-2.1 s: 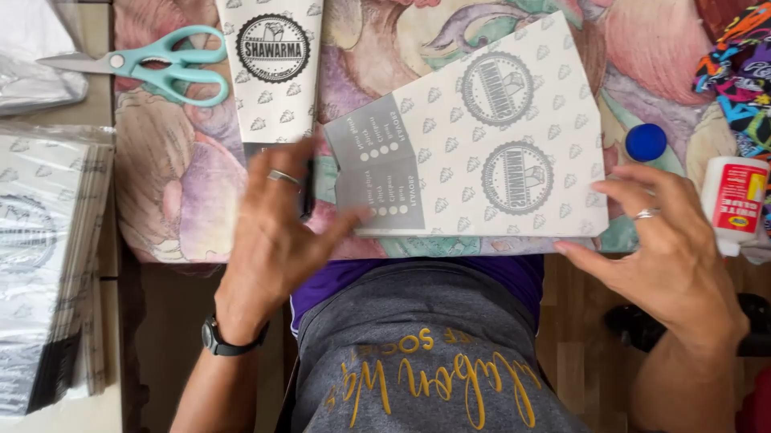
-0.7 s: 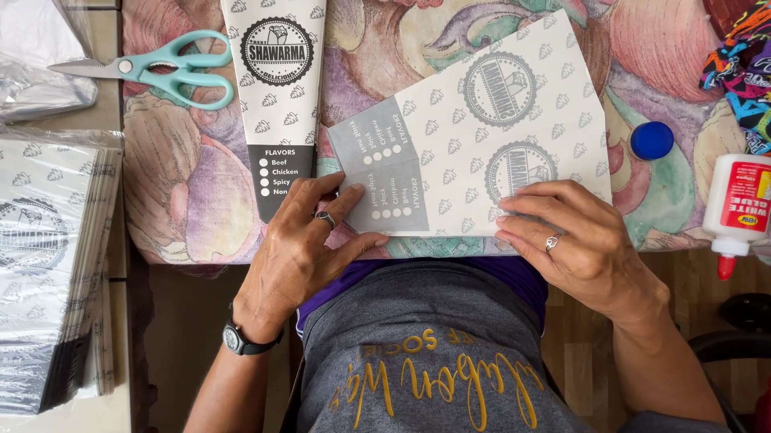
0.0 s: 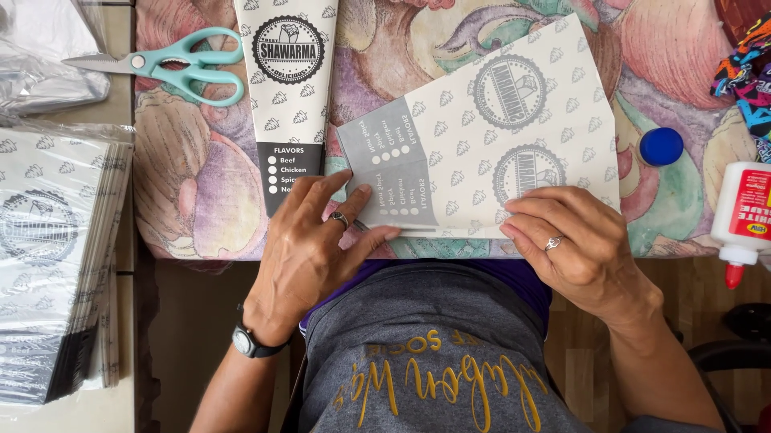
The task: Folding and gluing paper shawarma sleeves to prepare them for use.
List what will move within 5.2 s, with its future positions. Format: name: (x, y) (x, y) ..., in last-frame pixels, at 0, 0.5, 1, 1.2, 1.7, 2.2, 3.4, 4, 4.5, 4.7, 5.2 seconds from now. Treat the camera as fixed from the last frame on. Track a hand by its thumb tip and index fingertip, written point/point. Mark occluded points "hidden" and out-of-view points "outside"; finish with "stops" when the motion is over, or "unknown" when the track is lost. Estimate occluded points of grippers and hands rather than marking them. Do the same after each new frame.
printed paper shawarma sleeve: (484, 150) (483, 149) (483, 148) (483, 147) (483, 147) (481, 146) (493, 149) (496, 147) stops
left hand: (394, 232)/(363, 193) (386, 217)/(388, 215) (388, 222)/(382, 215) (385, 221)/(379, 223) (380, 219)/(368, 224) (380, 209)/(367, 222) (400, 262)/(419, 221) (429, 277)/(456, 225) (398, 241)/(485, 222) (403, 239)/(488, 224) (400, 234)/(501, 223)
right hand: (505, 214)/(511, 216) (486, 227)/(495, 220) (468, 222)/(465, 226) (457, 228)/(453, 226) (447, 219)/(452, 225) (444, 209)/(443, 215) (497, 218)/(509, 227) (500, 217)/(517, 221) (549, 224)/(561, 222) (549, 224)/(555, 221) (539, 220)/(546, 219)

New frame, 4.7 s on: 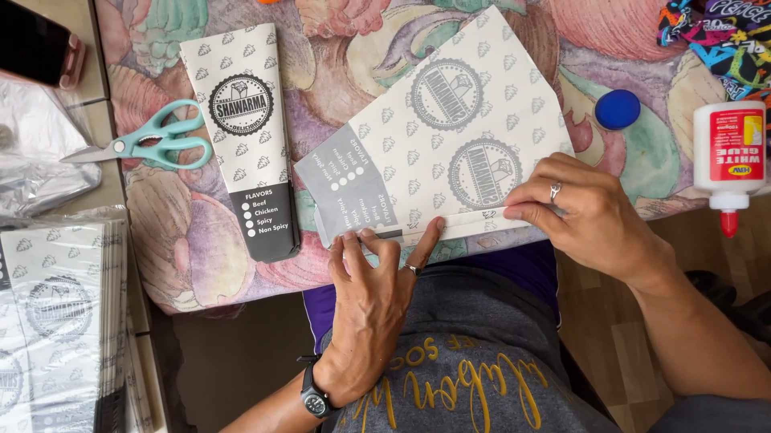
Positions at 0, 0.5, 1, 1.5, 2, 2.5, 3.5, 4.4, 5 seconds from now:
printed paper shawarma sleeve: (438, 148) (438, 147) (440, 145) (442, 143) (441, 143) (436, 144) (420, 153) (408, 155) (411, 155)
blue bottle cap: (617, 109) (617, 109) (617, 109) (617, 109) (496, 223) (481, 228) (498, 218) (385, 233) (307, 241)
left hand: (368, 253)/(440, 223) (365, 248)/(453, 219) (368, 250)/(452, 218) (374, 251)/(450, 219) (367, 252)/(451, 216) (376, 252)/(448, 215) (373, 260)/(390, 234) (417, 271)/(373, 231) (321, 249)/(299, 239)
right hand: (503, 210)/(509, 206) (501, 206)/(506, 205) (513, 205)/(530, 201) (603, 170)/(600, 156) (487, 249)/(484, 218) (469, 245)/(466, 225) (486, 241)/(479, 218) (420, 246)/(425, 221) (446, 229)/(445, 223)

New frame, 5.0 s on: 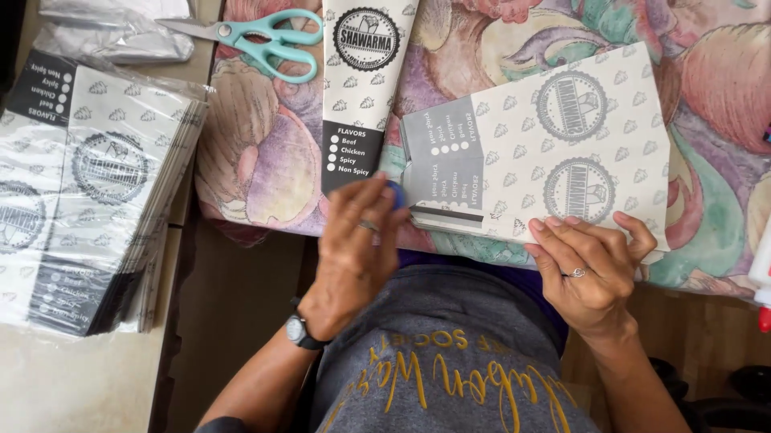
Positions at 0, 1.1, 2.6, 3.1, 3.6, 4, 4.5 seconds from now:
printed paper shawarma sleeve: (536, 150) (534, 153) (546, 153) (543, 148) (546, 136) (545, 140) (549, 173)
blue bottle cap: (390, 196) (484, 221) (302, 151) stops
left hand: (405, 208)/(395, 190) (499, 241)/(487, 217) (448, 209)/(419, 233) (490, 248)/(486, 223) (506, 243)/(491, 199) (503, 245)/(490, 197) (499, 238)/(487, 196)
right hand: (529, 233)/(533, 226) (529, 233)/(532, 227) (535, 219)/(540, 221) (541, 208)/(540, 223) (530, 206)/(539, 194) (526, 67)/(530, 71) (521, 191)/(522, 195)

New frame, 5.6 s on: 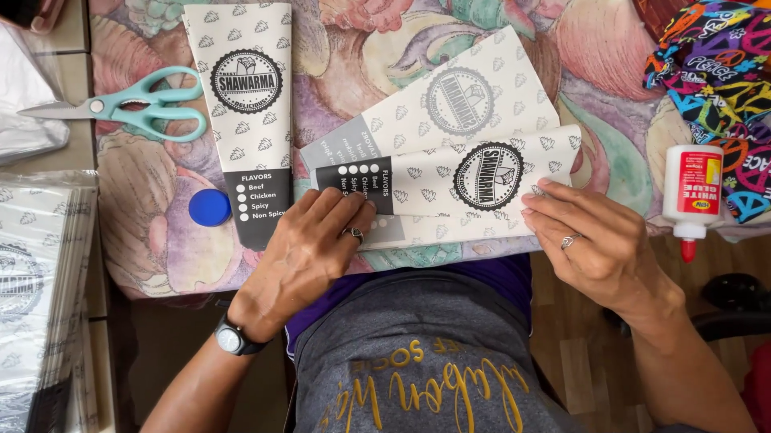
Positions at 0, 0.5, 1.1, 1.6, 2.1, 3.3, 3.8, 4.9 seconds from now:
printed paper shawarma sleeve: (452, 183) (455, 182) (452, 182) (457, 187) (438, 197) (448, 181) stops
blue bottle cap: (210, 207) (210, 207) (210, 207) (210, 207) (337, 177) (533, 205) (542, 206) (607, 169)
left hand: (356, 214)/(367, 208) (365, 215)/(365, 235) (441, 270)/(429, 208) (399, 248)/(433, 219) (399, 244)/(425, 210) (428, 256)/(440, 205) (442, 228)/(448, 217) (447, 225)/(457, 217)
right hand: (528, 209)/(531, 217) (534, 209)/(530, 215) (502, 259)/(493, 222) (244, 244)/(215, 210) (332, 203)/(309, 178) (521, 220)/(520, 207) (529, 222)/(530, 206) (550, 215)/(544, 220)

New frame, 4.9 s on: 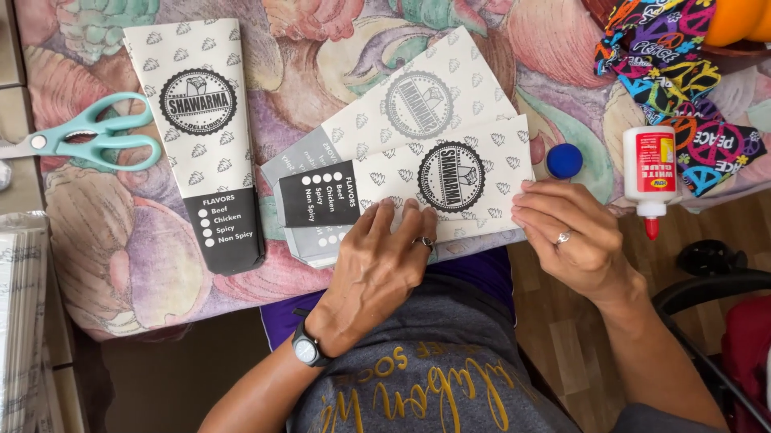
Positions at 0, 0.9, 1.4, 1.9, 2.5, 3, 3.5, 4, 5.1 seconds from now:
printed paper shawarma sleeve: (412, 184) (407, 185) (408, 185) (414, 179) (410, 185) (218, 133) (218, 134) (213, 129) (213, 129)
printed paper shawarma sleeve: (393, 130) (393, 130) (393, 130) (393, 130) (393, 130) (393, 130) (393, 130) (407, 156) (407, 156)
blue bottle cap: (564, 160) (468, 146) (313, 170) (525, 106) (559, 113) stops
left hand: (418, 229)/(426, 220) (438, 257)/(431, 215) (417, 234)/(429, 207) (435, 245)/(433, 207) (408, 302)/(460, 188) (187, 151)/(186, 137) (260, 159)/(206, 165) (416, 245)/(404, 221) (415, 229)/(405, 232)
right hand: (516, 209)/(510, 215) (460, 151)/(451, 145) (301, 191)/(290, 179) (512, 123)/(511, 104) (553, 119)/(554, 109) (547, 122)/(553, 108) (533, 157)/(541, 141) (474, 224)/(480, 215) (460, 226)/(467, 217)

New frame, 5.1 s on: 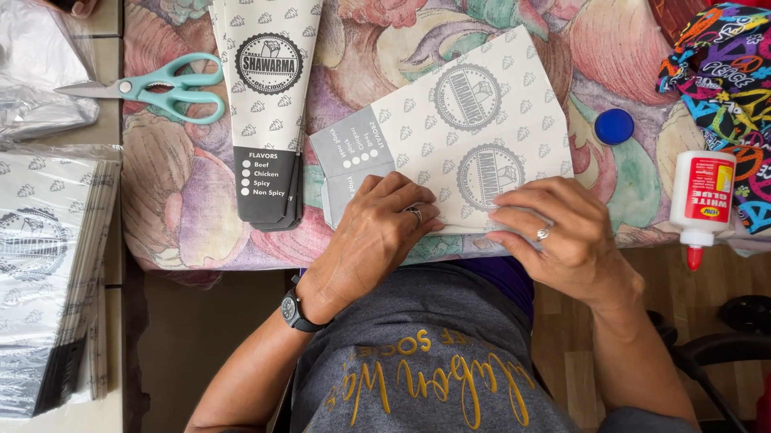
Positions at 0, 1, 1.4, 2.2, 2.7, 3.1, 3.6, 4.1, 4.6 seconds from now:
printed paper shawarma sleeve: (446, 147) (433, 157) (430, 159) (428, 152) (428, 147) (431, 147) (441, 145) (449, 144) (452, 142)
left hand: (442, 219)/(431, 221) (363, 228)/(363, 227) (364, 224)/(359, 227) (348, 213)/(334, 223) (350, 212)/(333, 224) (357, 227)/(371, 223) (372, 255)/(389, 216) (423, 286)/(421, 219) (412, 297)/(435, 215)
right hand: (487, 223)/(496, 215) (447, 220)/(448, 223) (418, 226)/(419, 226) (400, 210)/(409, 217) (403, 208)/(408, 214) (408, 212)/(410, 215) (439, 216)/(452, 218) (446, 215)/(456, 213) (484, 212)/(500, 219)

